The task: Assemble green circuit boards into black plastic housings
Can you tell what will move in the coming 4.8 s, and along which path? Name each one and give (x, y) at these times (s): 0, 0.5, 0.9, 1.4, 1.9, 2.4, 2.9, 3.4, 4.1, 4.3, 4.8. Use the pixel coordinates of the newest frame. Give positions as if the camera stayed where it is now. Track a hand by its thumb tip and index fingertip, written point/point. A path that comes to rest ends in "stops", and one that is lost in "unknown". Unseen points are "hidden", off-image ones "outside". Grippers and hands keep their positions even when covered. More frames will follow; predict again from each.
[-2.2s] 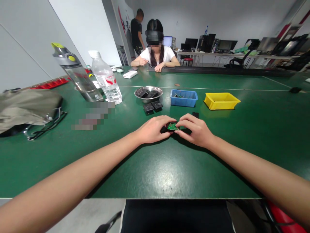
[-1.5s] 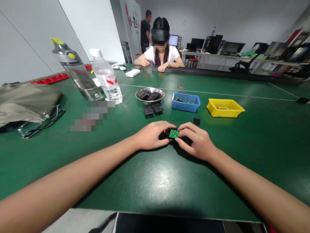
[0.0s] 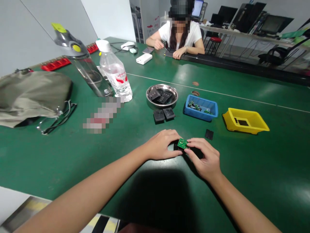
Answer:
black plastic housing: (177, 146) (178, 147) (178, 149) (178, 149) (178, 150) (176, 148) (179, 156) (181, 154) (178, 149) (177, 145) (176, 143)
green circuit board: (183, 144) (186, 145) (187, 148) (185, 148) (184, 149) (183, 148) hidden hidden (178, 148) (177, 145) (177, 142)
flat black plastic cover: (209, 135) (209, 135) (209, 135) (209, 135) (209, 135) (209, 135) (209, 135) (209, 135) (209, 135) (209, 134) (183, 155)
left hand: (182, 153)/(181, 145) (181, 156)/(182, 146) (181, 157)/(183, 145) (183, 157)/(186, 146) (183, 156)/(185, 146) (181, 155)/(184, 144) (184, 167)/(189, 149) (181, 161)/(187, 150) (181, 152)/(182, 146) (179, 149)/(181, 144) (178, 146)/(180, 141)
right hand: (187, 149)/(187, 147) (191, 151)/(190, 149) (193, 154)/(192, 152) (192, 154)/(191, 154) (191, 155)/(189, 154) (187, 155)/(184, 151) (187, 156)/(180, 155) (187, 158)/(186, 156) (201, 143)/(198, 139) (205, 137)/(207, 131) (185, 160)/(181, 160)

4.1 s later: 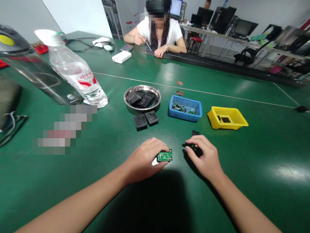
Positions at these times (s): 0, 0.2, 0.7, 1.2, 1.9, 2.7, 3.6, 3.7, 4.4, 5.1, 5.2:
black plastic housing: (164, 157) (163, 153) (163, 151) (166, 157) (166, 162) (170, 162) (171, 159) stops
green circuit board: (165, 156) (163, 153) (163, 150) (166, 156) hidden hidden hidden hidden hidden hidden hidden
flat black plastic cover: (195, 133) (196, 136) (170, 165) (176, 164) (173, 163) (173, 159) stops
left hand: (168, 160)/(169, 154) (166, 157)/(167, 151) (165, 154)/(166, 149) (168, 161)/(169, 153) (172, 172)/(173, 158) (168, 165)/(171, 153) (167, 163)/(168, 151) (167, 162)/(168, 152) (165, 162)/(167, 153) (166, 160)/(169, 155) (166, 162)/(169, 157)
right hand: (188, 147)/(185, 144) (193, 139)/(194, 133) (172, 170)/(168, 170) (176, 164)/(173, 171) (178, 169)/(179, 164) (176, 165)/(175, 156) (177, 163)/(174, 155) (177, 163)/(174, 154) (177, 163)/(174, 154) (179, 164)/(175, 163) (179, 164)/(175, 164)

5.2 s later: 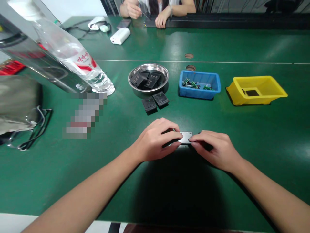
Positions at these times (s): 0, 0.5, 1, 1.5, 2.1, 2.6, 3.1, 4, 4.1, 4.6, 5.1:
black plastic housing: (184, 139) (187, 139) (186, 139) (168, 109) stops
flat black plastic cover: (185, 137) (188, 137) (187, 137) (169, 107) stops
round steel bowl: (148, 79) (148, 79) (148, 79) (148, 79) (148, 79) (146, 79) (171, 90) (162, 83) (143, 73) (133, 79) (144, 73)
black plastic housing: hidden hidden hidden hidden hidden hidden (176, 87) (212, 131) (201, 132) (179, 139) (179, 143)
left hand: (179, 142)/(183, 138) (180, 145)/(187, 140) (180, 143)/(183, 142) (168, 123)/(170, 112) (128, 92)/(125, 87) (142, 93)/(137, 90) (148, 107)/(150, 105) (144, 104)/(145, 101) (133, 96)/(133, 94) (130, 91)/(127, 90) (150, 106)/(153, 107)
right hand: (193, 144)/(189, 144) (194, 143)/(188, 141) (193, 143)/(192, 141) (196, 136)/(196, 137) (195, 138)/(194, 140) (195, 135)/(193, 140) (216, 130)/(218, 119) (220, 143)/(236, 135) (211, 142)/(213, 136) (189, 155)/(178, 154) (207, 104)/(207, 93)

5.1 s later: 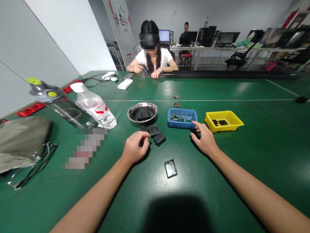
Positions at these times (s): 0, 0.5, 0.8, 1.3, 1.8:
blue plastic bin: (183, 118) (189, 135) (188, 140) (185, 144) (186, 141)
left hand: (146, 138)/(149, 138) (163, 159)/(167, 159) (167, 159)/(172, 154) (183, 158)/(187, 155) (193, 146)/(190, 147)
right hand: (192, 133)/(190, 125) (200, 146)/(201, 147) (203, 152)/(201, 154) (200, 155)/(198, 157) (202, 153)/(199, 155)

